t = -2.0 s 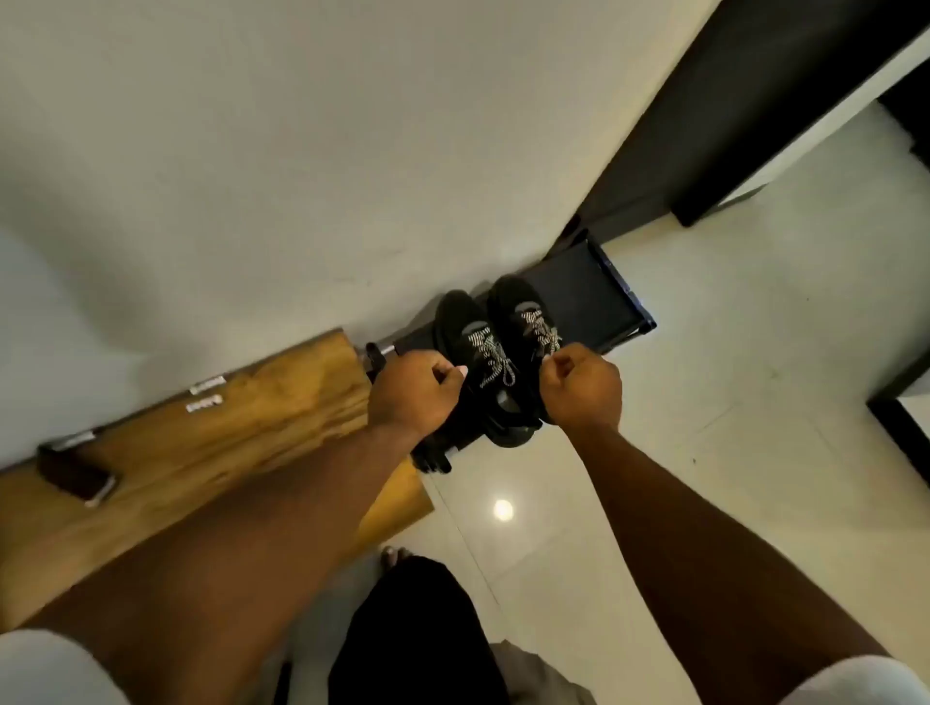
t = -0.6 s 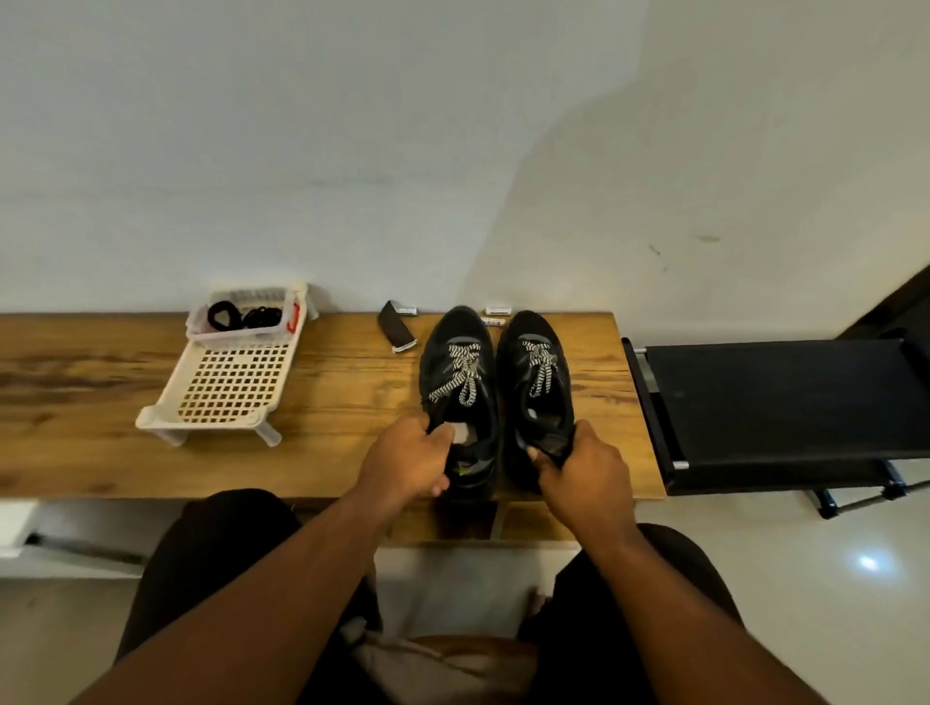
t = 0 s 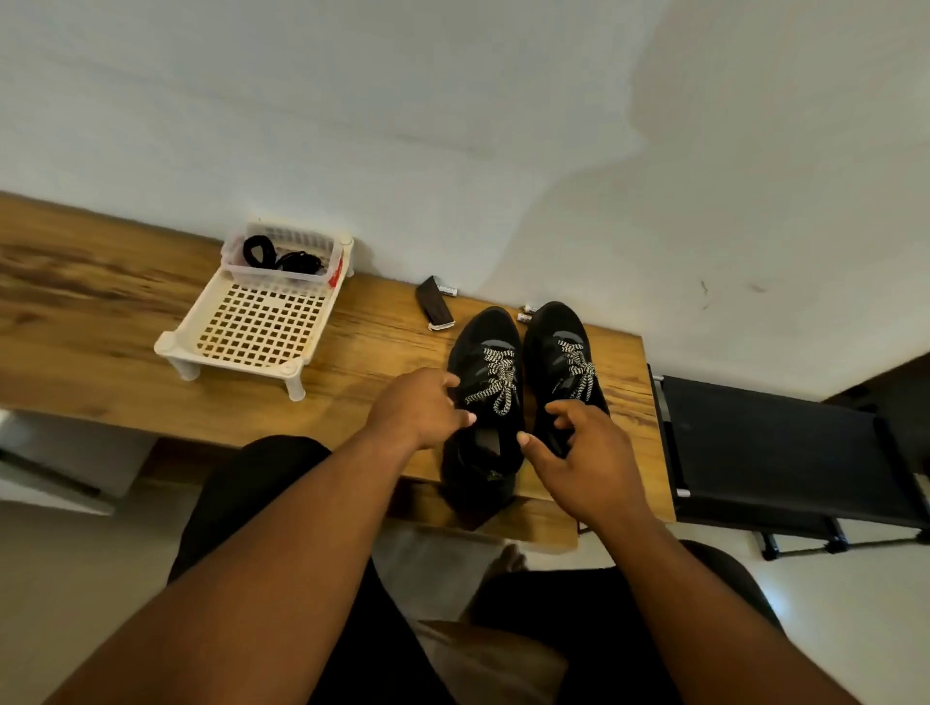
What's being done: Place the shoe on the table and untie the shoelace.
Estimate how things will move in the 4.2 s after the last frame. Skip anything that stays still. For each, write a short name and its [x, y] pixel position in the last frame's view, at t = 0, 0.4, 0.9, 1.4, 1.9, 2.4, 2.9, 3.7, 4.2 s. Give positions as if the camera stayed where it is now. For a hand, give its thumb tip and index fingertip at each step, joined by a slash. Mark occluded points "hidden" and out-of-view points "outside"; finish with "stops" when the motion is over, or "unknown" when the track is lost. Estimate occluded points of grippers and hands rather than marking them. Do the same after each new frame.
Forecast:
black sneaker with striped laces: [484, 407] [484, 407] [492, 402] [498, 400] [498, 400] [498, 400] [495, 405] [500, 398] [500, 397]
black-and-white striped shoelace: [497, 379] [503, 376] [501, 359] [505, 361] [499, 364] [505, 380] [501, 379] [506, 370] [506, 367]
left hand: [475, 417]/[455, 380] [502, 389]/[495, 394] [462, 349]/[447, 331] [505, 395]/[506, 378] [484, 367]/[496, 348] [429, 358]/[417, 342] [497, 412]/[488, 359] [499, 376]/[501, 373] [511, 381]/[508, 383]
right hand: [520, 436]/[545, 402] [515, 412]/[536, 365] [510, 400]/[513, 362] [509, 380]/[513, 377] [512, 369]/[508, 368] [548, 336]/[547, 342] [499, 416]/[516, 389] [514, 404]/[522, 394] [510, 402]/[523, 396]

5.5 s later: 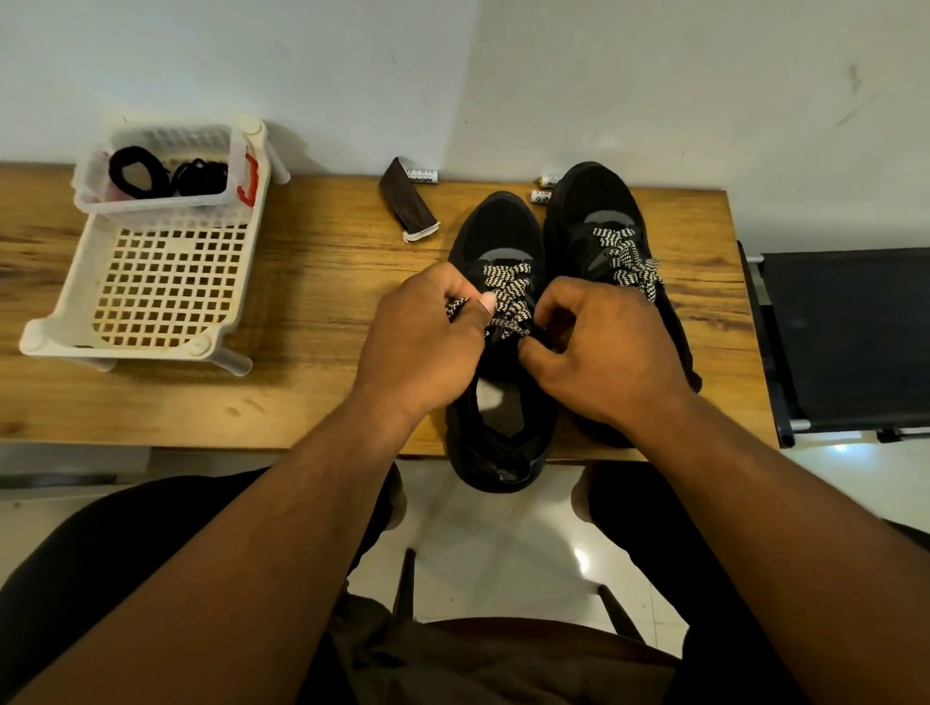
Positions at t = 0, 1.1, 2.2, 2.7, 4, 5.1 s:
black sneaker with striped laces: [498, 342] [485, 351] [475, 364] [472, 368] [473, 366] [482, 374]
black-and-white striped shoelace: [504, 299] [497, 289] [477, 308] stops
left hand: [485, 290]/[480, 303] [507, 340]/[487, 313] [473, 357]/[471, 301] [477, 362]/[460, 301] [476, 365]/[458, 307] [483, 361]/[463, 329]
right hand: [519, 338]/[537, 332] [511, 332]/[511, 323] [486, 341]/[485, 328] [484, 344]/[484, 332] [532, 306]/[539, 317] [482, 341]/[486, 339]

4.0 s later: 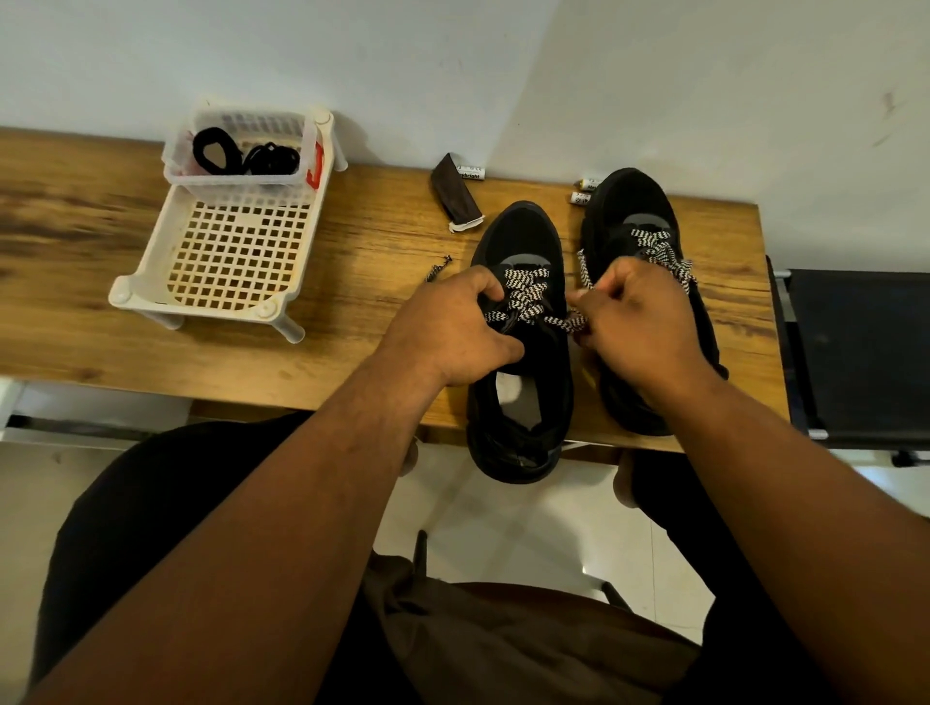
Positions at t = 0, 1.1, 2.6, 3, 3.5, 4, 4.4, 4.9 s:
left hand: [518, 344]/[504, 290] [525, 341]/[507, 312] [523, 345]/[504, 309] stops
right hand: [573, 294]/[579, 304] [526, 322]/[528, 321] [550, 289]/[547, 301] [546, 291]/[549, 306] [555, 286]/[549, 311] [573, 274]/[565, 288] [579, 276]/[566, 280] [597, 292]/[583, 287]

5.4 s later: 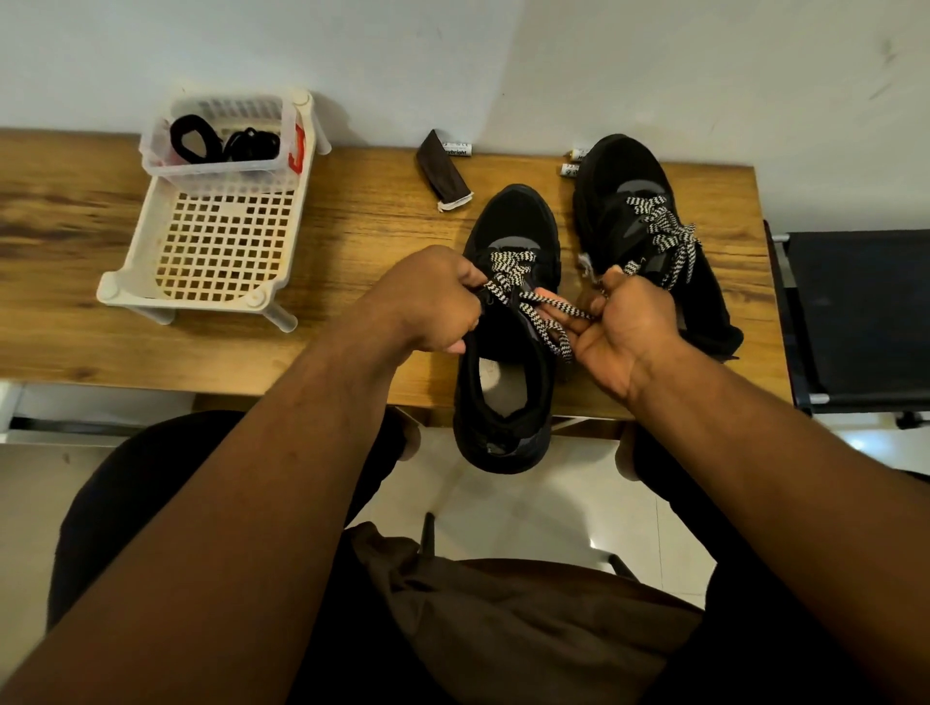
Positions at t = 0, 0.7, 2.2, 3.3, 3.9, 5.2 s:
black-and-white striped shoelace: [522, 289] [539, 296] [532, 282] [514, 276] [516, 278] [518, 284]
left hand: [472, 320]/[490, 278] [516, 306]/[521, 265] [528, 309]/[526, 277] [463, 248]/[454, 248] [468, 241]/[454, 249] [504, 292]/[511, 252]
right hand: [598, 275]/[583, 270] [582, 244]/[604, 188] [539, 345]/[562, 336] [535, 345]/[562, 336] [542, 349]/[565, 339] [541, 339]/[553, 331]

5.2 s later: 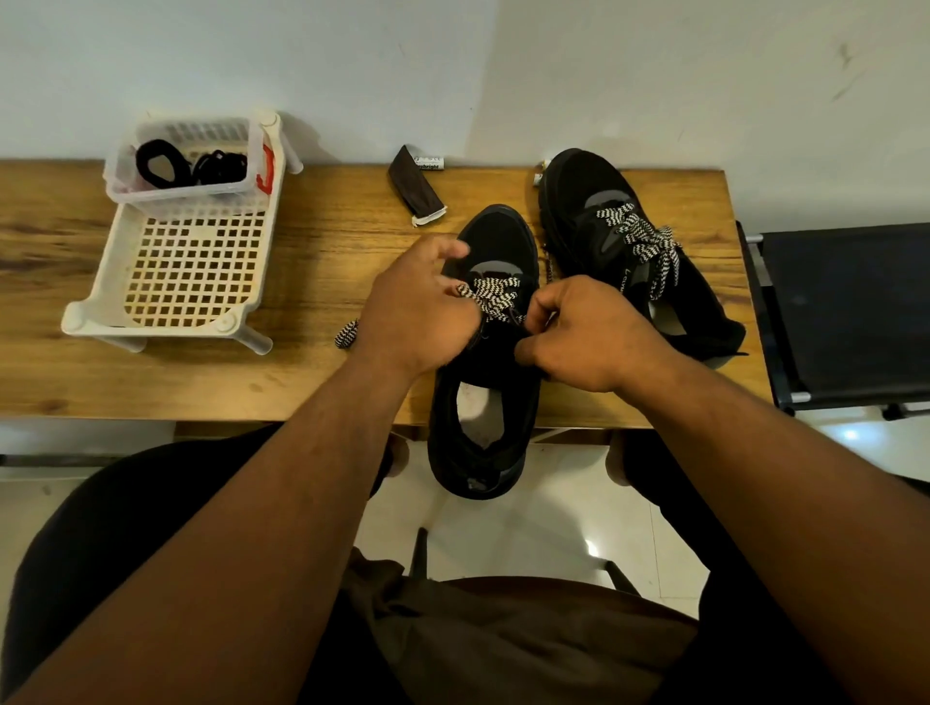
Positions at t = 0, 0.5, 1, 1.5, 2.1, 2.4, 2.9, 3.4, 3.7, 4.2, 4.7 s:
black-and-white striped shoelace: [491, 298] [488, 297] [495, 297] [498, 295] [493, 302] [496, 293] [499, 298] [469, 310] [462, 318] [487, 306] [477, 314]
left hand: [477, 308]/[483, 266] [451, 259]/[454, 268] [452, 267]/[453, 273] [494, 306]/[490, 303] [496, 318]/[504, 283] [488, 302]/[485, 303] [495, 323]/[489, 311] [460, 329]/[446, 281] [492, 369]/[473, 296] [494, 377]/[480, 295] [498, 362]/[490, 282]
right hand: [516, 353]/[528, 344] [515, 352]/[529, 343] [517, 353]/[530, 345] [519, 352]/[528, 342] [512, 352]/[525, 344] [511, 345]/[524, 342] [526, 350]/[524, 348] [498, 348]/[496, 310] [485, 323]/[481, 296] [518, 304]/[517, 303] [488, 306]/[498, 308]

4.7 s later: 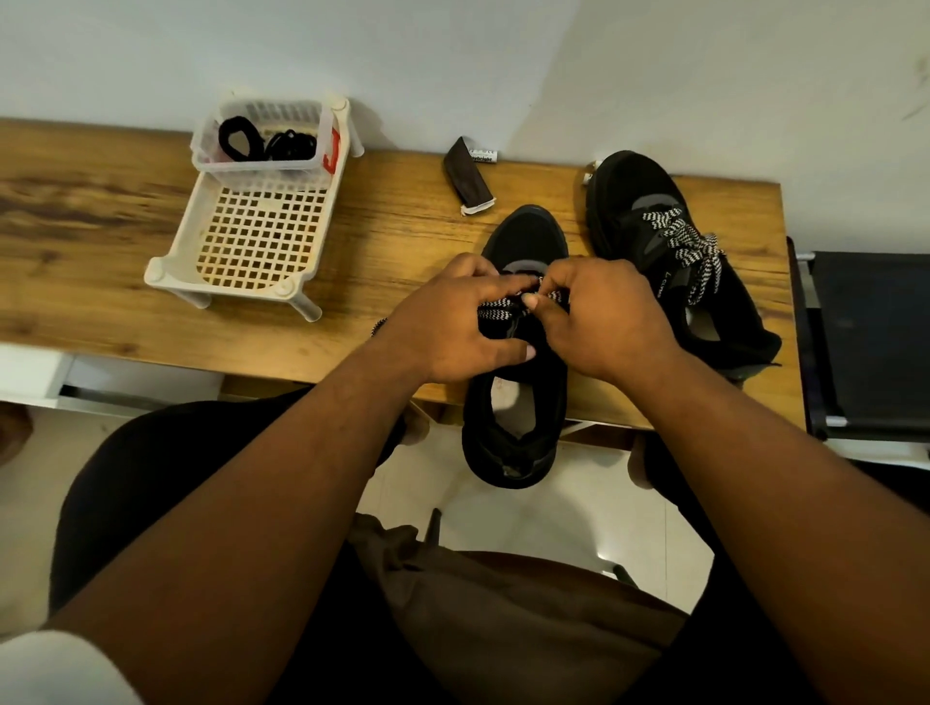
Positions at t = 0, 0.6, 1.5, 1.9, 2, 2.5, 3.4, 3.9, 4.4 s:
black-and-white striped shoelace: [516, 301] [516, 301] [527, 294] [532, 293] [540, 293] [538, 296] [532, 291] stops
right hand: [527, 294]/[536, 297] [537, 291]/[545, 294] [536, 283]/[548, 286] [562, 265]/[556, 273] [574, 254]/[571, 262] [548, 258]/[557, 274] [528, 296]/[543, 291] [534, 288]/[541, 288] [523, 296]/[536, 297]

